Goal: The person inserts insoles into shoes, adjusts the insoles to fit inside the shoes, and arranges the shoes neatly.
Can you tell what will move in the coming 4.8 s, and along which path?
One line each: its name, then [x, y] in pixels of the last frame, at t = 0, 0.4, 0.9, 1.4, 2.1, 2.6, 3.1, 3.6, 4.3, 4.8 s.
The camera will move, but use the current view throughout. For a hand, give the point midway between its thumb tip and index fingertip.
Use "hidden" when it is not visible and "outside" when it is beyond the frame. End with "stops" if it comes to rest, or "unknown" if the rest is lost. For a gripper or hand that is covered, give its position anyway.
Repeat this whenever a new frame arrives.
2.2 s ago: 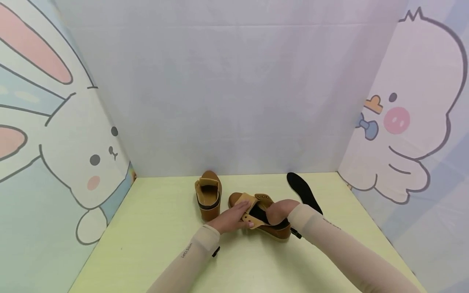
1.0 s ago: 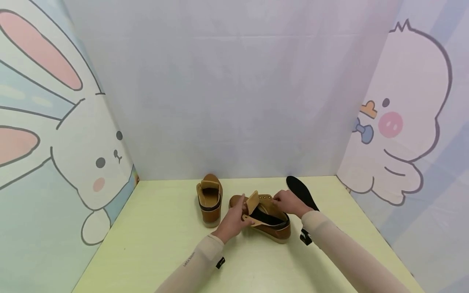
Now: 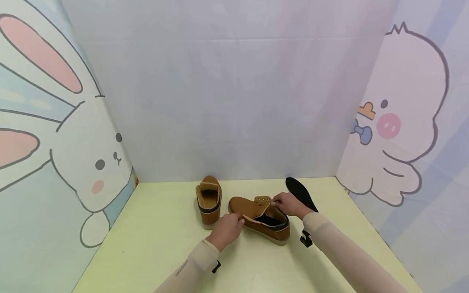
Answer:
brown leather shoe: [260, 221] [261, 221] [262, 220] [255, 217] [247, 213] [248, 212] [248, 211] [243, 193] [195, 171] [179, 188]
left hand: [245, 225] [253, 225] [255, 225] [250, 211] [247, 210] [247, 211] [245, 208] [237, 192] [185, 173] [170, 188]
right hand: [274, 209] [274, 210] [274, 210] [266, 214] [264, 216] [275, 218] [278, 220] stops

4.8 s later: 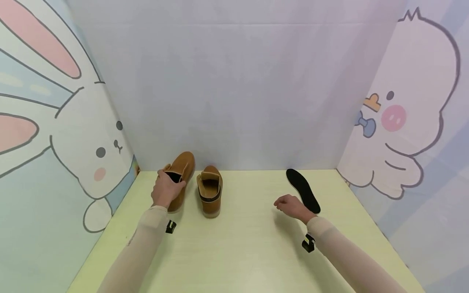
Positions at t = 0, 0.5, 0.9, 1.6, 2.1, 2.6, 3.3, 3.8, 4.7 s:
brown leather shoe: [180, 178] [180, 190] [182, 191] [182, 188] [180, 192] stops
brown leather shoe: [210, 191] [210, 191] [210, 191] [210, 191] [210, 191] [210, 191] [210, 191] [221, 193] [229, 192]
left hand: [170, 178] [172, 190] [175, 191] [177, 185] [198, 183] [210, 193] [207, 195] [219, 199] [212, 195]
right hand: [278, 209] [278, 209] [280, 210] [280, 210] [275, 208] [272, 209] [271, 210] [270, 211] [238, 193]

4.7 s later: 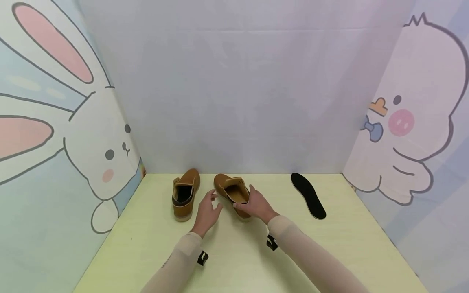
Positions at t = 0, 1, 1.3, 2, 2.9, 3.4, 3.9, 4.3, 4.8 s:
brown leather shoe: [234, 195] [244, 199] [250, 201] [255, 203] [252, 203] [253, 203] stops
left hand: [217, 198] [213, 193] [221, 191] [257, 194] [234, 192] [233, 195] [242, 193] [247, 198] [247, 202]
right hand: [243, 196] [255, 202] [264, 205] [267, 210] stops

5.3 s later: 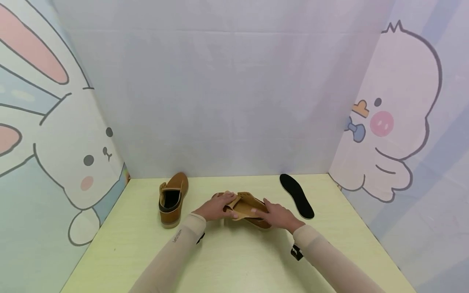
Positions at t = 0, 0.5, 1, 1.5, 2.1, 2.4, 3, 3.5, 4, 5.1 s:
black insole: [297, 195] [295, 192] [295, 195] [287, 204] [285, 205] [285, 205] [282, 207] [281, 198] [270, 193] [251, 206]
right hand: [260, 208] [293, 200] [300, 208] [295, 214] [289, 211] [288, 212] [289, 213] [287, 205] [281, 199] [258, 210]

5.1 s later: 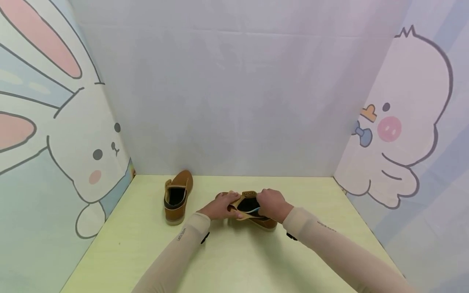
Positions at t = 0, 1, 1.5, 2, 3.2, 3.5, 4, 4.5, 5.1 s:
black insole: [256, 206] [250, 206] [246, 206] stops
right hand: [263, 210] [252, 208] [247, 209] [245, 210] [243, 209] [243, 209] [244, 209] [249, 217] [250, 219]

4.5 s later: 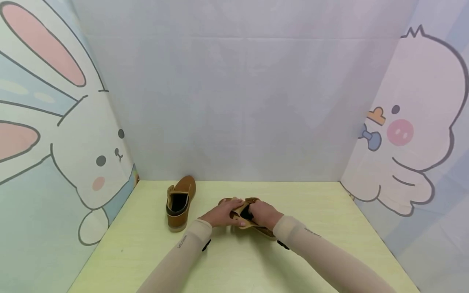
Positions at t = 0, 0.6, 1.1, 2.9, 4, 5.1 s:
right hand: [252, 223] [253, 226] [255, 226] [267, 225] [263, 226] [262, 202]

